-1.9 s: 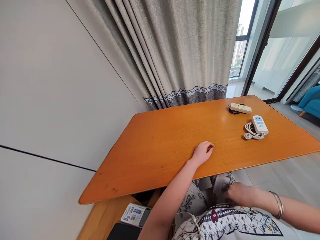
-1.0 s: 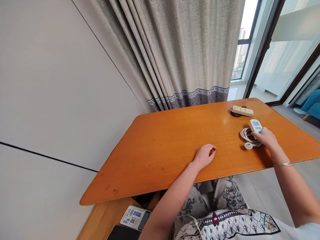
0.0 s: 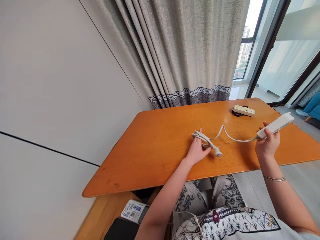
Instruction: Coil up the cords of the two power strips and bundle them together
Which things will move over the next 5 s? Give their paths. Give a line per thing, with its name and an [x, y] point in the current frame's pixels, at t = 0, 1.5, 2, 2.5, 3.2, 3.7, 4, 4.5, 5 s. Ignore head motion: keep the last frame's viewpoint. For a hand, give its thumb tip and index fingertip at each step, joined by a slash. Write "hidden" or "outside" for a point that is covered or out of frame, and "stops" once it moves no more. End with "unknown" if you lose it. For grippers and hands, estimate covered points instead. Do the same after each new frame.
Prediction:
white power strip with white cord: [275, 126] [287, 132] [289, 130] [282, 125] [276, 127] stops
cream power strip with black cord: [244, 111] [244, 111] [244, 111] [244, 111] [244, 111] [239, 109] [238, 110] [205, 101] [221, 101]
left hand: [211, 148]/[205, 132] [124, 130]/[127, 127] unknown
right hand: [265, 129]/[270, 126] [283, 132]/[288, 133] [277, 129]/[292, 133] [271, 126]/[285, 123] [240, 115]/[244, 108] [237, 114]/[244, 107] [238, 113]/[243, 110] [207, 109]/[209, 102] [221, 110]/[224, 99]

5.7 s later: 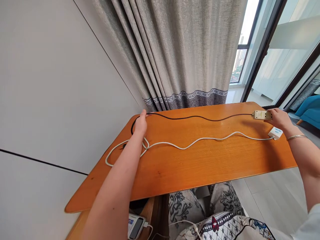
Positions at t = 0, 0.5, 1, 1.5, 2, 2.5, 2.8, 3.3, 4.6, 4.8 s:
white power strip with white cord: [275, 133] [275, 133] [275, 133] [275, 133] [277, 132] [269, 137] [255, 133] [232, 151] [212, 157] [210, 158]
cream power strip with black cord: [263, 115] [262, 123] [263, 125] [269, 123] [269, 123] [263, 126] [259, 127] hidden [213, 143] [213, 143]
left hand: [145, 110]/[153, 113] [162, 123]/[166, 130] [183, 137]/[182, 137] [195, 144]/[194, 131] [191, 140]/[196, 137] [187, 128]/[188, 124] [186, 128]/[184, 124] [217, 131]/[212, 132] [199, 138]/[199, 138] [199, 141]/[196, 142]
right hand: [263, 119]/[265, 112] [265, 121]/[262, 123] [263, 119]/[262, 122] [220, 128]/[218, 122] [208, 139]/[204, 130] [203, 110]/[205, 113] [207, 78]/[207, 86] [191, 66]/[189, 73] [245, 56]/[244, 70] [245, 71]/[245, 82]

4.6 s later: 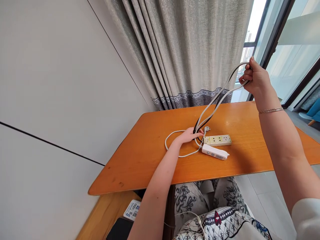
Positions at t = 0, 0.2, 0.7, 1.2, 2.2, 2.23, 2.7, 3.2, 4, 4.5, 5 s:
white power strip with white cord: [215, 152] [214, 153] [193, 136] [194, 125] [191, 126] [192, 127] [192, 130] [194, 135] stops
cream power strip with black cord: [218, 140] [218, 140] [202, 129] [192, 117] [189, 117] [190, 118] hidden hidden hidden hidden hidden
left hand: [204, 135]/[203, 135] [203, 137]/[201, 138] [185, 99]/[186, 107] [168, 97]/[172, 103] [183, 97]/[183, 104] [185, 99]/[185, 104] [190, 113]/[199, 115] [210, 131]/[207, 119] [203, 123]/[201, 123] [203, 125]/[199, 124] [195, 116]/[196, 108]
right hand: [249, 54]/[248, 68] [250, 69]/[250, 80] [230, 104]/[233, 100] [214, 113]/[212, 114] [202, 125]/[201, 126] [202, 126]/[201, 128] [209, 118]/[205, 120] [210, 106]/[204, 110] [205, 118]/[197, 105] [205, 115]/[202, 111] [205, 114]/[207, 115]

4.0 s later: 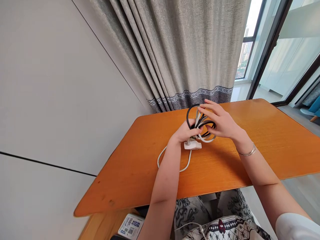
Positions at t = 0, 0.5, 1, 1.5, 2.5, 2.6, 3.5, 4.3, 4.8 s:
white power strip with white cord: [193, 145] [193, 145] [194, 142] [197, 147] [196, 149] [196, 149] [198, 149] [210, 150] [208, 156]
cream power strip with black cord: hidden hidden hidden hidden hidden hidden [206, 138] [210, 141] [213, 143]
left hand: [203, 131]/[201, 130] [202, 132]/[199, 131] [193, 122]/[194, 112] [208, 126]/[206, 128] [210, 122]/[206, 126] [211, 123]/[205, 126] [202, 116]/[205, 124] [216, 139]/[213, 106] [217, 146]/[210, 117]
right hand: [205, 124]/[195, 110] [204, 120]/[201, 116] [204, 118]/[207, 120] [204, 118]/[208, 108] [206, 113]/[204, 113] [207, 113]/[205, 114] [210, 117]/[203, 111] [213, 109]/[209, 108] [215, 111]/[212, 112]

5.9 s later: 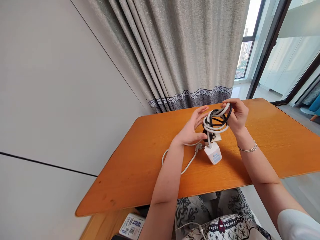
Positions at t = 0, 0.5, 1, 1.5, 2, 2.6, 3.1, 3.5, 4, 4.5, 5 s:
white power strip with white cord: [213, 153] [226, 144] [229, 139] [227, 147] [219, 155] [225, 155] [211, 154] [213, 153] [212, 147] [207, 148] [210, 148]
cream power strip with black cord: [216, 137] [213, 137] [224, 135] [230, 138] [225, 142] [229, 141] [228, 148] [228, 145] [226, 141] [220, 141] [215, 136]
left hand: [206, 137]/[208, 109] [196, 147]/[198, 144] [182, 139]/[181, 139] [180, 118]/[180, 116] [203, 120]/[204, 117] [203, 120]/[205, 116] [217, 133]/[209, 113] [215, 128]/[211, 112] [222, 132]/[219, 115] [222, 134]/[211, 107] [216, 123]/[200, 107]
right hand: [224, 104]/[222, 103] [231, 98]/[229, 99] [256, 88]/[252, 92] [226, 101]/[225, 103] [212, 113]/[210, 110] [208, 114]/[211, 110] [221, 104]/[221, 102] [223, 101]/[225, 95] [225, 98]/[228, 96] [224, 100]/[228, 100] [216, 106]/[220, 100]

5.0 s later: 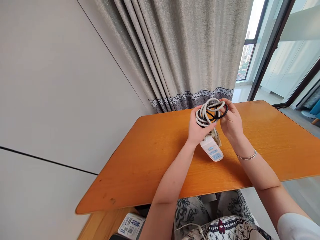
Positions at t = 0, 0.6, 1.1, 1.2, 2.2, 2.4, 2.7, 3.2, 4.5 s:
white power strip with white cord: [212, 149] [206, 141] [204, 143] [203, 145] [207, 133] [206, 133] [207, 134] [202, 135] hidden
cream power strip with black cord: [217, 137] [201, 128] [197, 148] [195, 150] [198, 142] [198, 143] [197, 143] [193, 145] hidden
left hand: [218, 124]/[203, 108] [203, 114]/[187, 102] [199, 113]/[185, 103] [197, 112]/[184, 103] [207, 130]/[206, 125] [206, 130]/[206, 125] [207, 131]/[206, 125] [202, 129]/[201, 129] unknown
right hand: [219, 107]/[222, 101] [202, 121]/[203, 106] [196, 127]/[199, 110] [195, 127]/[198, 112] [206, 116]/[211, 116] [206, 117]/[210, 118] [207, 119]/[210, 120] unknown

